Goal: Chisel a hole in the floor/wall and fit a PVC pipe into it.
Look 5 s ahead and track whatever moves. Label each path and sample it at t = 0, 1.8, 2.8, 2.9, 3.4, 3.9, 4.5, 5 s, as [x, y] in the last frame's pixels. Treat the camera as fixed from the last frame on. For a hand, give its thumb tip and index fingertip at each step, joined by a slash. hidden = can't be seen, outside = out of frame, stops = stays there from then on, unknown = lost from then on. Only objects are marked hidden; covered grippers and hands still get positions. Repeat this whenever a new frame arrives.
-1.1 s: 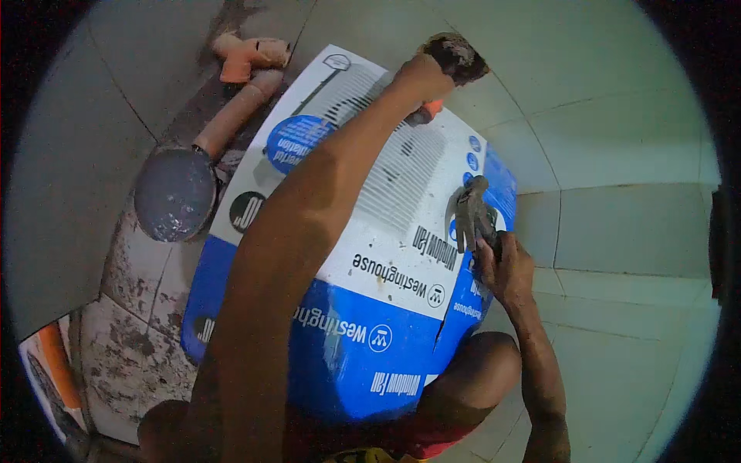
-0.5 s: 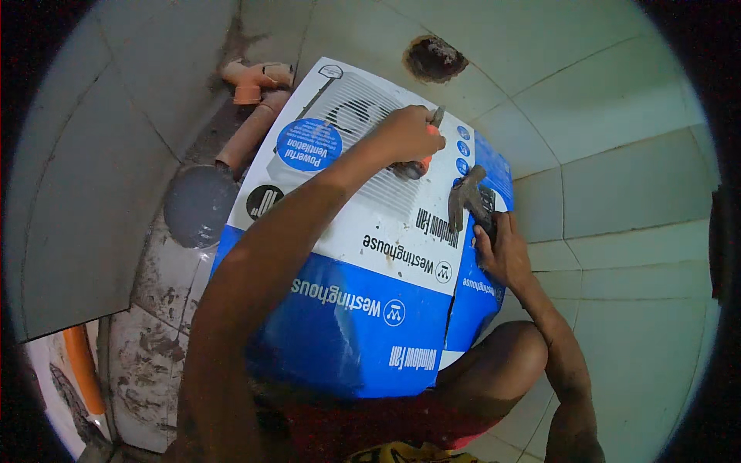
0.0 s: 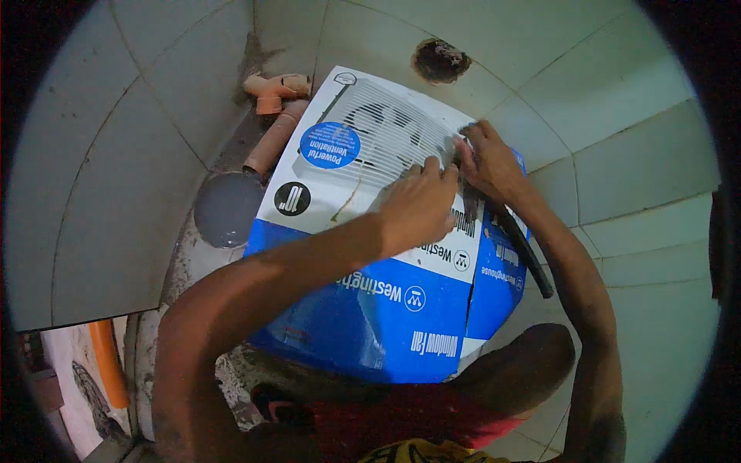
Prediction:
orange-handled chisel: [460, 157] hidden hidden [455, 209] stops
long orange PVC pipe: [105, 353] [105, 353] [105, 353] [105, 353] [105, 353] [96, 339] [91, 366] [99, 456]
left hand: [449, 218]/[450, 179] [242, 369]/[225, 325] [282, 332]/[285, 305] [279, 353]/[271, 313] [104, 383]/[102, 380] [104, 385]/[92, 376] [105, 441]/[99, 439] outside/[102, 458]
right hand: [464, 145]/[472, 134] [255, 129]/[268, 120] [270, 198]/[281, 182] [289, 198]/[301, 180] [419, 175]/[429, 178] [272, 342]/[271, 335] [204, 462]/[196, 452] outside

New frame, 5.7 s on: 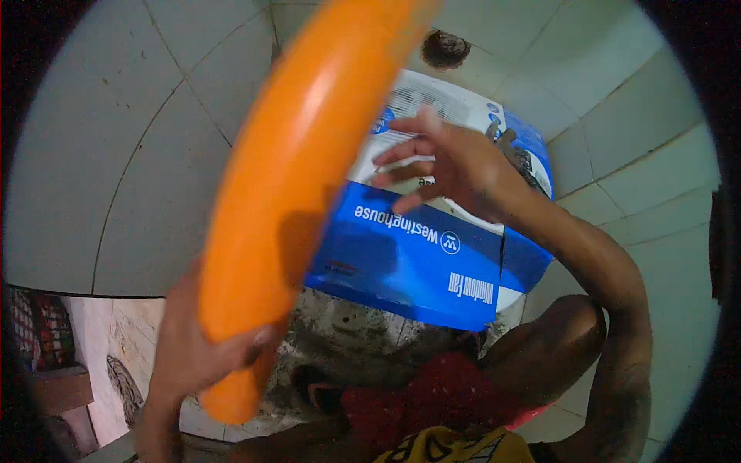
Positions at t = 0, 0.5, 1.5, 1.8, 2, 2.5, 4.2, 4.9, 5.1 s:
long orange PVC pipe: [295, 174] [415, 181] [390, 179] [390, 176] [391, 175] [384, 166] [377, 174] [287, 208] [136, 253]
left hand: [271, 328]/[236, 265] [470, 191]/[451, 203] [330, 284]/[331, 234] [334, 283]/[334, 237] [340, 283]/[345, 233] [340, 266]/[343, 220] [341, 254]/[348, 210] [306, 244]/[280, 202] [208, 283]/[187, 261]
right hand: [406, 140]/[389, 141] [455, 79]/[441, 93] [379, 104]/[375, 111] [384, 103]/[379, 110] [391, 100]/[384, 107] [394, 93]/[384, 101] [409, 90]/[401, 97] [288, 193]/[302, 170] [283, 219]/[293, 170]

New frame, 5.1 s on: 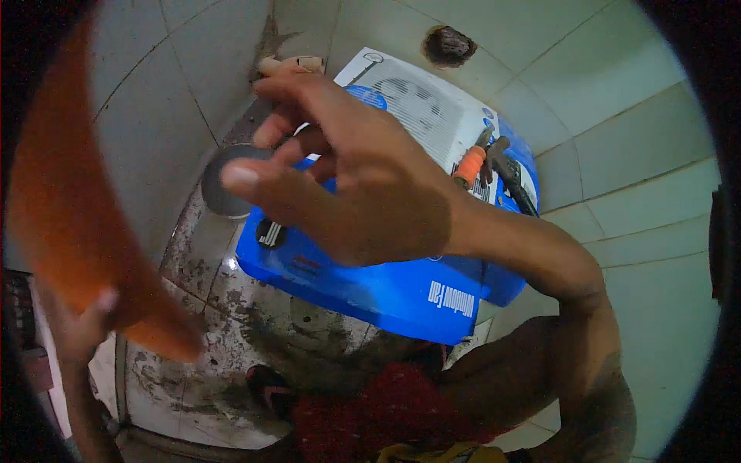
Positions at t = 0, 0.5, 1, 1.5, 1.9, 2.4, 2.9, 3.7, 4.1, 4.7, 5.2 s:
orange-handled chisel: [472, 160] [472, 160] [472, 160] [472, 160] [472, 160] [472, 160] [488, 148] [469, 74] [453, 67] [473, 81] [469, 79]
claw hammer with black handle: [514, 185] [514, 185] [514, 185] [514, 185] [553, 211] [634, 203] [649, 199] [593, 225] [562, 203] [543, 175] [549, 181]
long orange PVC pipe: [64, 220] hidden [65, 334] [72, 309] [80, 315] [126, 360] stops
right hand: [233, 183]/[272, 109] [60, 347]/[54, 312] [125, 254]/[125, 227] [324, 140]/[340, 125] [537, 197]/[552, 202] [609, 209]/[613, 202] [628, 200]/[624, 204] [574, 224]/[582, 215] [557, 206]/[564, 194] [542, 184]/[552, 166] [543, 184]/[551, 163]

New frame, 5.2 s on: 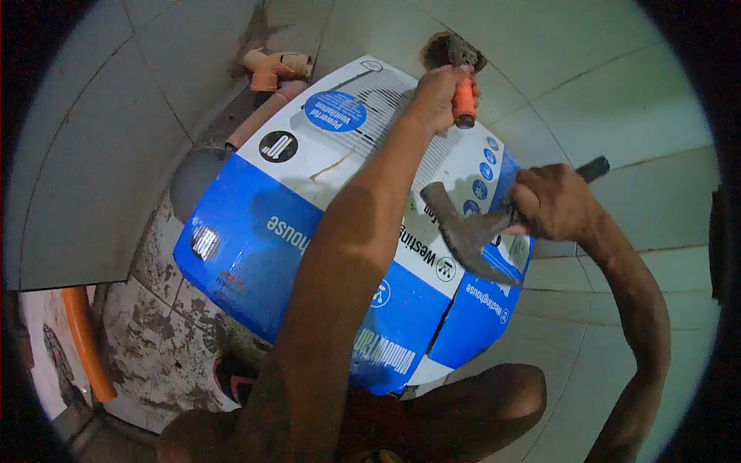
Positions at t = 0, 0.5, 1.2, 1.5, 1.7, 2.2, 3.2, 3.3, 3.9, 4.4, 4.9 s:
orange-handled chisel: [463, 90] [459, 73] [450, 76] [452, 70] [451, 73] [454, 80] [432, 81] [432, 80] [445, 77] [449, 79] [439, 74]
claw hammer with black handle: [507, 215] [513, 148] [480, 165] [487, 120] [485, 176] [493, 151] [462, 150] [459, 150] [479, 132] [483, 164] [467, 164]
left hand: [473, 65]/[476, 70] [469, 40]/[479, 49] [455, 53]/[456, 60] [452, 47]/[457, 54] [459, 49]/[464, 56] [458, 56]/[465, 65] [439, 62]/[439, 63] [440, 62]/[439, 63] [453, 56]/[456, 61] [456, 51]/[460, 59] [445, 45]/[451, 52]
right hand: [509, 219]/[528, 188] [515, 168]/[535, 148] [485, 184]/[502, 157] [491, 152]/[508, 132] [496, 172]/[512, 150] [501, 169]/[517, 151] [473, 163]/[484, 140] [470, 161]/[483, 138] [491, 151]/[501, 135] [497, 158]/[506, 141] [487, 134]/[493, 121]

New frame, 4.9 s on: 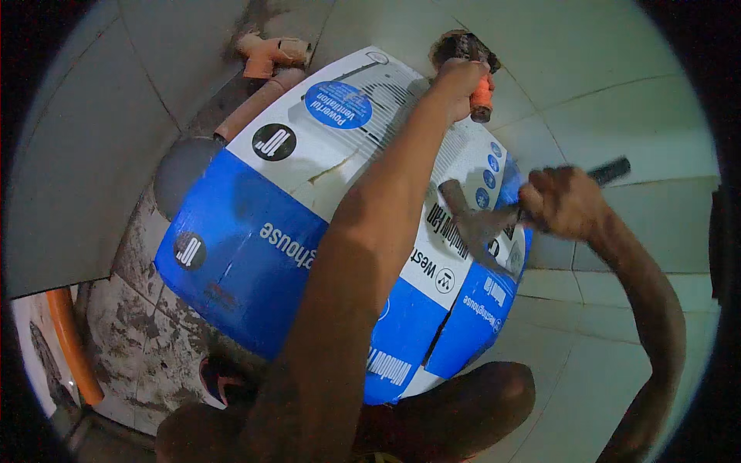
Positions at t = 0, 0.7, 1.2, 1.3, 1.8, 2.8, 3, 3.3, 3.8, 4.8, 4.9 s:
orange-handled chisel: [480, 90] [479, 99] [487, 97] [487, 105] [468, 99] [459, 85] [444, 81] [439, 82] [437, 68] [435, 63] [422, 63]
claw hammer with black handle: [516, 213] [521, 177] [524, 242] [532, 182] [497, 253] [509, 145] [478, 234] [457, 237] [483, 123] [473, 127] [448, 199]
left hand: [494, 58]/[498, 67] [489, 70]/[492, 76] [497, 75]/[499, 79] [495, 76]/[498, 81] [479, 64]/[482, 67] [464, 68]/[469, 71] [448, 50]/[456, 55] [454, 53]/[461, 58] [441, 47]/[446, 49] [433, 38]/[441, 43] [425, 34]/[435, 38]
right hand: [534, 174]/[543, 162] [526, 187]/[541, 173] [534, 229]/[539, 219] [537, 215]/[547, 203] [520, 212]/[532, 197] [511, 173]/[527, 159] [490, 190]/[505, 173] [481, 212]/[491, 193] [494, 138]/[504, 121] [483, 138]/[488, 123] [466, 173]/[471, 156]

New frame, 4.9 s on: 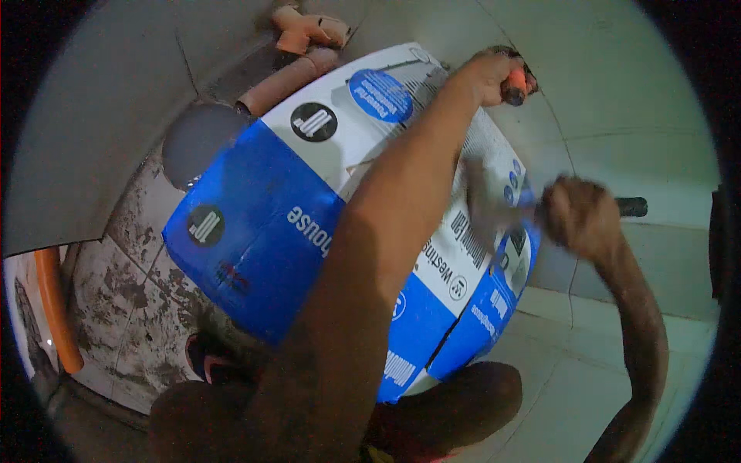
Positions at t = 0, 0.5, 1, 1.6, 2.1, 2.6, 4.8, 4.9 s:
orange-handled chisel: [515, 81] [536, 78] [521, 70] [523, 79] [522, 79] [526, 62] [487, 51] [495, 61]
claw hammer with black handle: [534, 213] [574, 151] [552, 168] [563, 148] [549, 219] [570, 133] [523, 115] [525, 139]
left hand: [526, 57]/[531, 63] [540, 63]/[546, 69] [529, 47]/[534, 53] [536, 70]/[541, 72] [535, 65]/[541, 66] [536, 62]/[543, 67] [509, 53]/[516, 62] [516, 61]/[519, 68]
right hand: [551, 194]/[562, 182] [572, 176]/[583, 164] [565, 175]/[577, 166] [567, 164]/[580, 157] [566, 216]/[579, 208] [569, 168]/[583, 156] [549, 139]/[557, 129] [545, 149]/[554, 138]

